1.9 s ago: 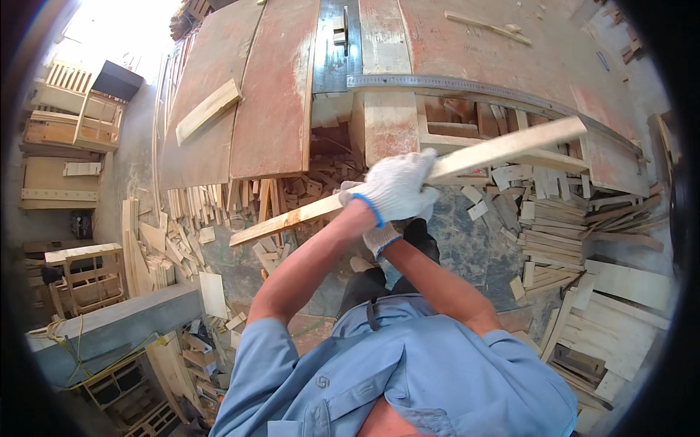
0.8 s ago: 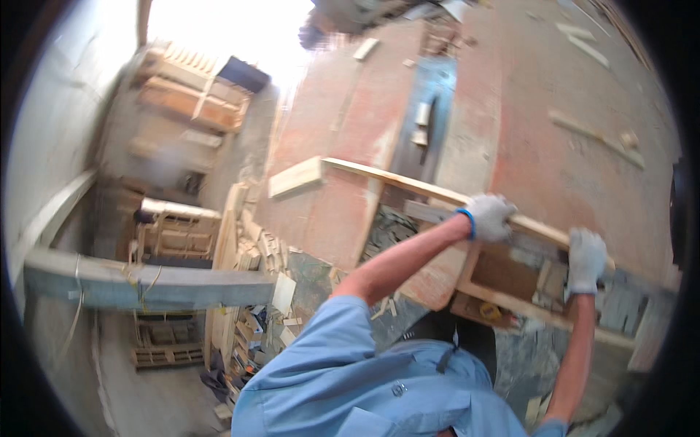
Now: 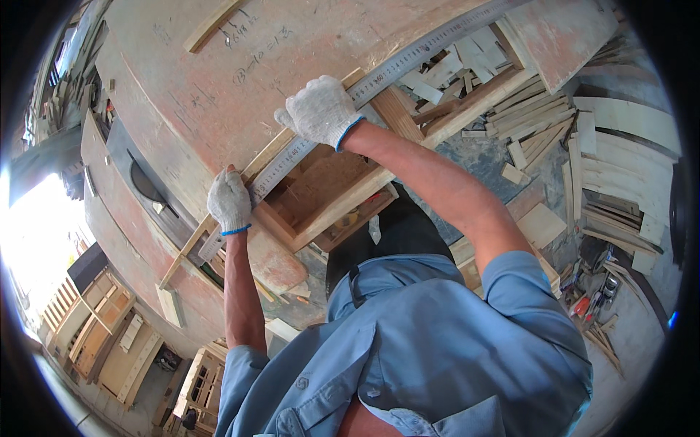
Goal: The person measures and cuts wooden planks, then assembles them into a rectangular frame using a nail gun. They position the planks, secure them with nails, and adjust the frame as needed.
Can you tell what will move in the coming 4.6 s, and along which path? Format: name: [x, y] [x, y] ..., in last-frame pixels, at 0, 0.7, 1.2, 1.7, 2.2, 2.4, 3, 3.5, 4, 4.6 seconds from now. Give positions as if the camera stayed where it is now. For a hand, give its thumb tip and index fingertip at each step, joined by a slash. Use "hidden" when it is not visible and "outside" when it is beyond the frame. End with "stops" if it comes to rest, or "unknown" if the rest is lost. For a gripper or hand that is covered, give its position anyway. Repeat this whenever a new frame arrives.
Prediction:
long pale wooden plank: [252, 169] [252, 172] [252, 171] [244, 170] [226, 198] [222, 193] [178, 136] [222, 151] [268, 171] [270, 154]
short knotted wooden plank: hidden hidden hidden hidden hidden hidden hidden [138, 233] [145, 222] [188, 257]
sliding saw table with steel ruler: [268, 76] [268, 76] [268, 76] [268, 76] [259, 73] [253, 74] [209, 31] [217, 51] [263, 55] [268, 53]
left hand: [230, 168]/[236, 176] [228, 168]/[234, 180] [227, 163]/[233, 177] [236, 163]/[238, 174] [254, 167]/[249, 171] [250, 158]/[248, 166] [194, 98]/[193, 108] [225, 141]/[222, 143] [155, 222]/[151, 221] [188, 268]/[178, 257]
right hand: [281, 116]/[301, 115] [287, 115]/[301, 117] [286, 114]/[298, 112] [300, 109]/[314, 104] [310, 98]/[310, 88] [312, 91]/[311, 83] [243, 31]/[253, 27] [277, 70]/[291, 62] [309, 101]/[328, 98] [296, 86]/[326, 88]

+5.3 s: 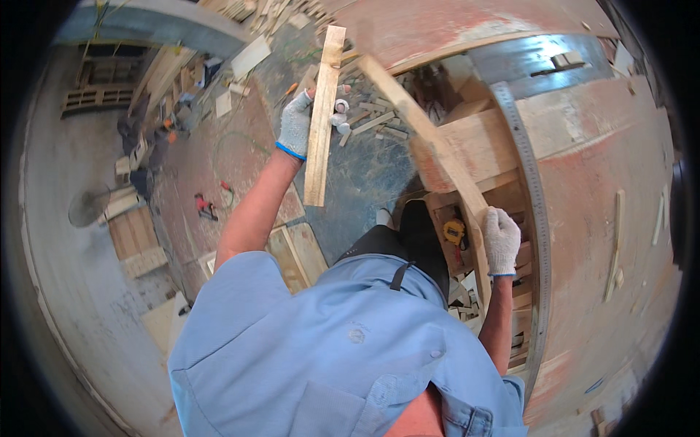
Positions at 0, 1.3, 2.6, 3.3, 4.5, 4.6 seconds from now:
short knotted wooden plank: [324, 115] [482, 143] [523, 104] [528, 127] stops
sliding saw table with steel ruler: [585, 229] [585, 229] [585, 229] [585, 229] [569, 226] [568, 227]
left hand: [311, 87]/[349, 89] [443, 80]/[456, 89] [525, 151]/[526, 148] [534, 172]/[532, 166] stops
right hand: [492, 209]/[489, 212] [491, 181]/[483, 176] [553, 234]/[552, 236] [555, 232]/[551, 232] [558, 248]/[555, 249] [559, 249]/[555, 250]

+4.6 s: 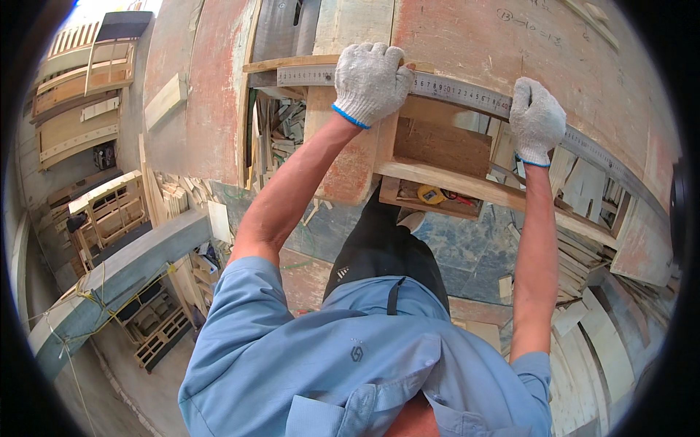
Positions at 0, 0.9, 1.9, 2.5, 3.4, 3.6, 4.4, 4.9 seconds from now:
short knotted wooden plank: [328, 61] [336, 1] [344, 57] [302, 303] hidden hidden hidden hidden
sliding saw table with steel ruler: [505, 49] outside [545, 26] [491, 4] stops
narrow wooden slat: [591, 22] [591, 22] [591, 22] [591, 22] [552, 19] [552, 17] outside [251, 18]
small wooden block offcut: hidden hidden [273, 6] [273, 6] [273, 6] [273, 6] [210, 186] hidden
left hand: [408, 67]/[399, 60] [417, 3]/[403, 7] [396, 42]/[379, 53] [317, 279]/[313, 287] [253, 86]/[245, 78] [261, 34]/[254, 19] [208, 204]/[195, 191] [243, 75]/[232, 54]
right hand: [522, 81]/[522, 85] [525, 23]/[527, 26] [503, 77]/[507, 93] [532, 41]/[534, 34] [557, 64]/[573, 66] [563, 81]/[576, 85] [504, 59]/[513, 40] [356, 37]/[355, 11]

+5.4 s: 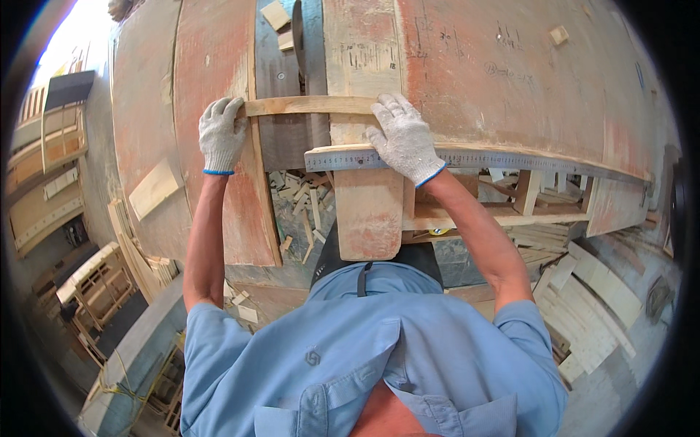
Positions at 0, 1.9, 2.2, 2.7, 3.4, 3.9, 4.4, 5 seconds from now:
narrow wooden slat: [315, 105] [343, 62] [349, 64] [370, 98] [379, 191] [415, 266] [380, 288] [380, 288]
short wooden slat offcut: hidden [268, 53] [219, 5] [234, 131] hidden hidden hidden hidden
left hand: [241, 118]/[240, 99] [244, 58]/[241, 48] [220, 23]/[212, 31] [220, 137]/[234, 130] [327, 267]/[327, 254] [405, 302]/[405, 304] [432, 293]/[436, 288] [391, 298]/[393, 291]
right hand: [372, 128]/[378, 106] [368, 67]/[376, 52] [363, 74]/[373, 59] [387, 135]/[400, 121] [391, 260]/[396, 251] [411, 295]/[411, 283] [384, 277]/[383, 268] [215, 263]/[208, 250]

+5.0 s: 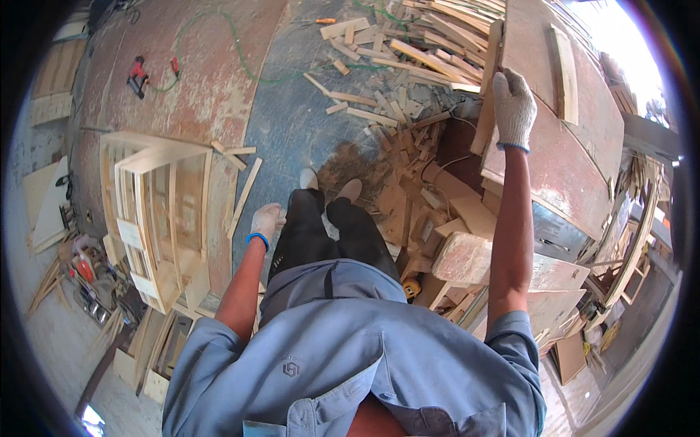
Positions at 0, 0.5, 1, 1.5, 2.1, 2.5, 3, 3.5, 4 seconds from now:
pinkish wooden plank: hidden [455, 60] [455, 60] [461, 48] [457, 48] [410, 33] [381, 29] [548, 195] [536, 266]
left hand: [278, 206]/[280, 204] [351, 96]/[354, 99] [404, 52]/[400, 52] [433, 54]/[430, 55] [425, 61]/[421, 64] [349, 66]/[353, 81] [368, 155]/[370, 150] [415, 265]/[421, 257] [472, 296]/[487, 308]
right hand: [498, 76]/[504, 73] [505, 65]/[519, 59] [514, 84]/[529, 81] [515, 86]/[535, 89] [514, 88]/[533, 89] [509, 81]/[524, 74] [430, 82]/[437, 78] [474, 241]/[477, 242] [461, 310]/[471, 310]

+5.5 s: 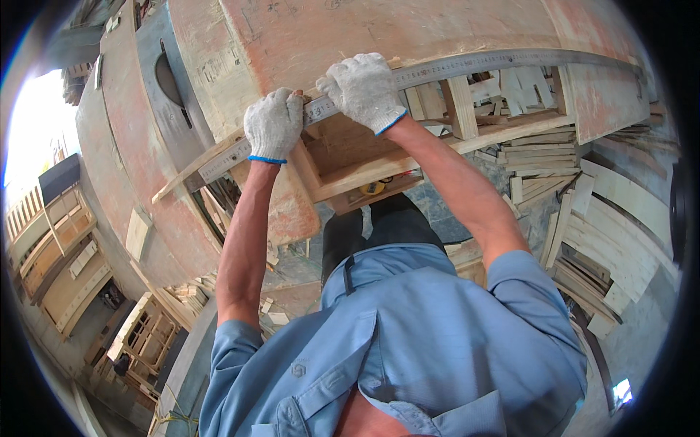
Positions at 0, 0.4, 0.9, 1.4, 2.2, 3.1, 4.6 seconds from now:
sliding saw table with steel ruler: [366, 27] [366, 27] [366, 27] [366, 27] [366, 27] [340, 22] outside
pinkish wooden plank: [268, 118] [282, 115] [254, 127] [249, 131] [254, 129] [240, 122] [251, 79]
left hand: [299, 93]/[292, 104] [318, 87]/[310, 94] [324, 84]/[315, 97] [272, 101]/[269, 114] [267, 101]/[264, 113] [280, 92]/[275, 101] [277, 58]/[275, 68]
right hand: [321, 83]/[339, 80] [339, 74]/[357, 74] [348, 68]/[359, 69] [297, 92]/[314, 91] [301, 88]/[320, 86] [328, 72]/[337, 69] [324, 26]/[341, 26]

